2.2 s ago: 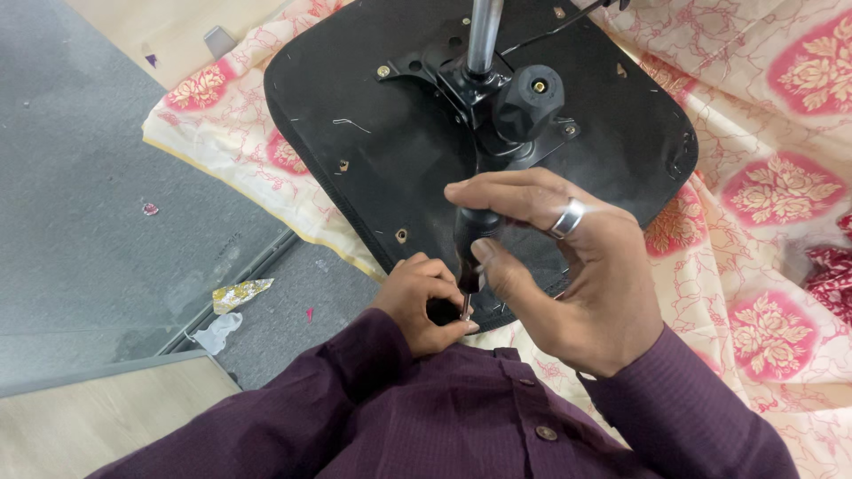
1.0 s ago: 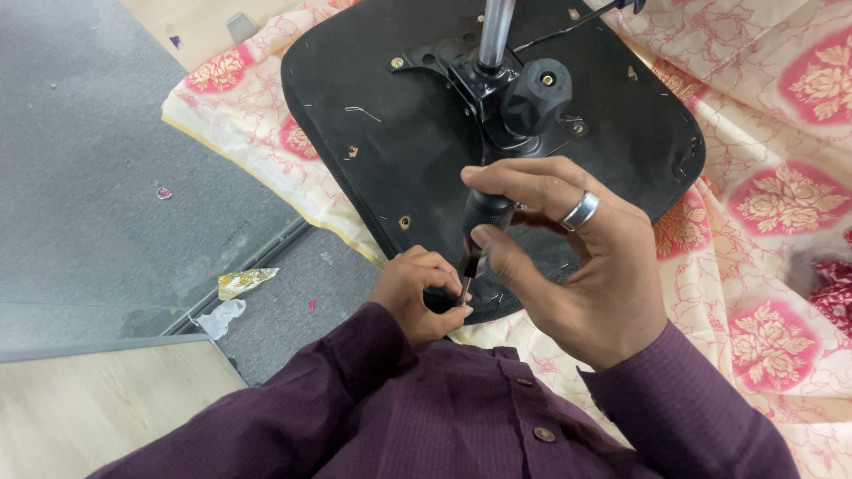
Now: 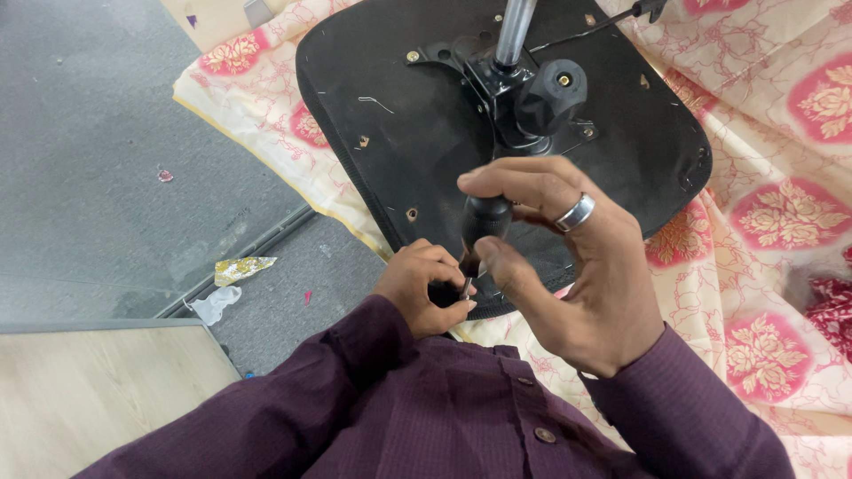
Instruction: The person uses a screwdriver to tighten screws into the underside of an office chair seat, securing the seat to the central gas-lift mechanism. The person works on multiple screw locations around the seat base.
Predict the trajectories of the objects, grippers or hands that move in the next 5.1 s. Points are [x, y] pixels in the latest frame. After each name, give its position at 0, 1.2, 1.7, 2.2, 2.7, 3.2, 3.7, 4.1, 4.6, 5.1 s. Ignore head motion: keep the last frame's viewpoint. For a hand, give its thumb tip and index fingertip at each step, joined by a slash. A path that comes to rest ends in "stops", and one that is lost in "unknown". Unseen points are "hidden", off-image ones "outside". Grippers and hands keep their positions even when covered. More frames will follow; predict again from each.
black-handled screwdriver: [479, 239] [485, 238] [482, 246] [475, 238] [484, 237] [476, 238] [482, 243] [499, 236] [534, 229] [545, 249]
right hand: [494, 253]/[478, 193] [482, 220]/[483, 162] [484, 222]/[481, 175] [496, 230]/[480, 177] [474, 230]/[485, 183] [481, 233]/[478, 177] [480, 244]/[488, 181] [507, 222]/[520, 171] [610, 183]/[617, 159] [620, 228]/[623, 215]

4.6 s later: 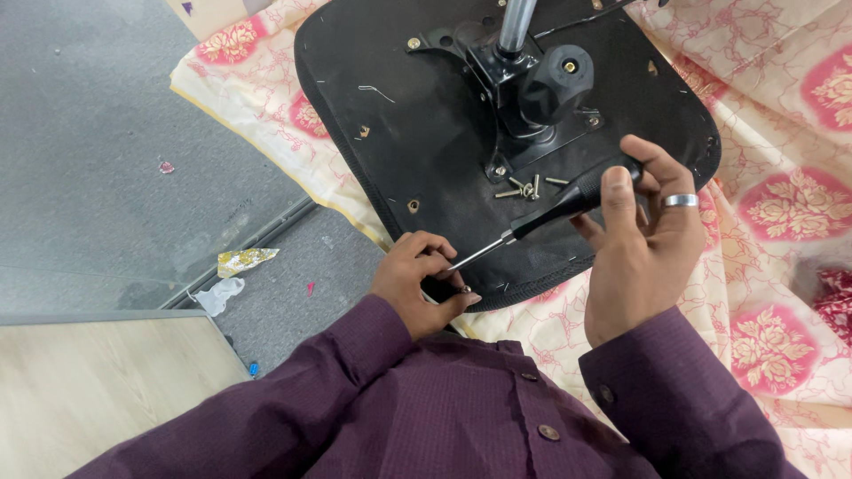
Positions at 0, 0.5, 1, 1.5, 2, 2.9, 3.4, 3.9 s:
black-handled screwdriver: [539, 220] [554, 244] [547, 203] [509, 197] stops
left hand: [473, 301]/[456, 287] [475, 305]/[468, 273] [480, 301]/[471, 289] [476, 302]/[473, 289] [479, 302]/[470, 289] [477, 310]/[472, 289] [480, 311]/[465, 294] [478, 310]/[473, 296]
right hand: [617, 173]/[626, 149] [632, 224]/[635, 210] [612, 219]/[622, 223] [520, 241]/[547, 223] [521, 239]/[548, 219] [522, 243]/[546, 226] stops

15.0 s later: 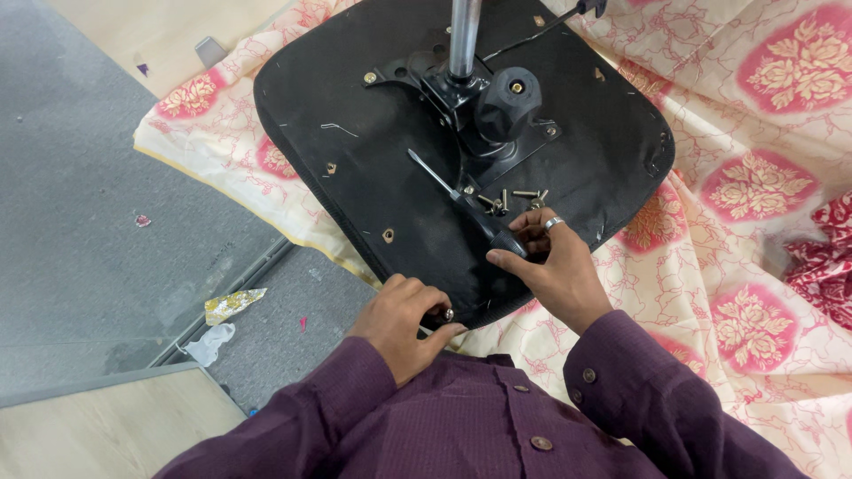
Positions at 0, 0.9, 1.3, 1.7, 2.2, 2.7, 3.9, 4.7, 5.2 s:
black-handled screwdriver: [471, 209] [472, 209] [471, 208] [471, 208] [472, 210] [475, 209] [504, 184] [505, 185] [512, 182]
left hand: [453, 331]/[443, 311] [451, 322]/[442, 317] [454, 327]/[438, 316] [452, 318]/[449, 309] [454, 320]/[445, 316] [453, 329]/[439, 313] [454, 321]/[453, 314] [451, 323]/[448, 314] [467, 289]/[474, 263]
right hand: [491, 257]/[513, 232] [492, 256]/[514, 233] [492, 256]/[513, 232] [496, 256]/[508, 227] [496, 258]/[509, 228] [508, 248]/[506, 225] [536, 234]/[529, 216] [534, 234]/[529, 218] [542, 235]/[536, 216]

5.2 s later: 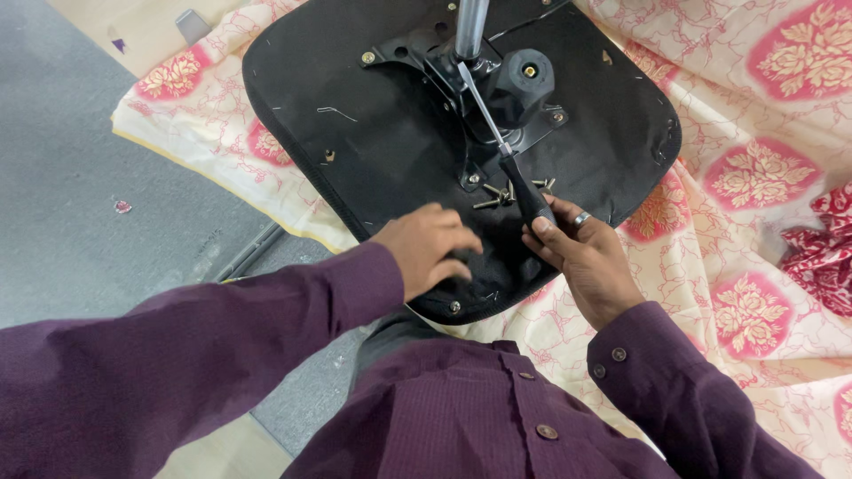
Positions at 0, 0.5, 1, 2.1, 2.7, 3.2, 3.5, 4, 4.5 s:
black-handled screwdriver: [513, 168] [516, 172] [511, 165] [477, 178] [471, 143] [452, 145] [444, 149] [434, 152] [382, 150]
silver screw: [486, 205] [437, 194] [386, 183] [391, 217] [386, 212] stops
left hand: [467, 276]/[474, 250] [494, 209]/[488, 198] [390, 192]/[396, 172] [405, 224]/[396, 216] [392, 219]/[380, 186] [389, 220]/[375, 175] [391, 218]/[380, 178] [392, 221]/[384, 183] [391, 220]/[392, 202]
right hand: [542, 222]/[536, 203] [544, 223]/[538, 203] [539, 219]/[536, 199] [540, 192]/[533, 176] [544, 118]/[563, 88] [505, 115]/[505, 59] [487, 119]/[491, 61] [473, 121]/[476, 62] [403, 150]/[386, 53]

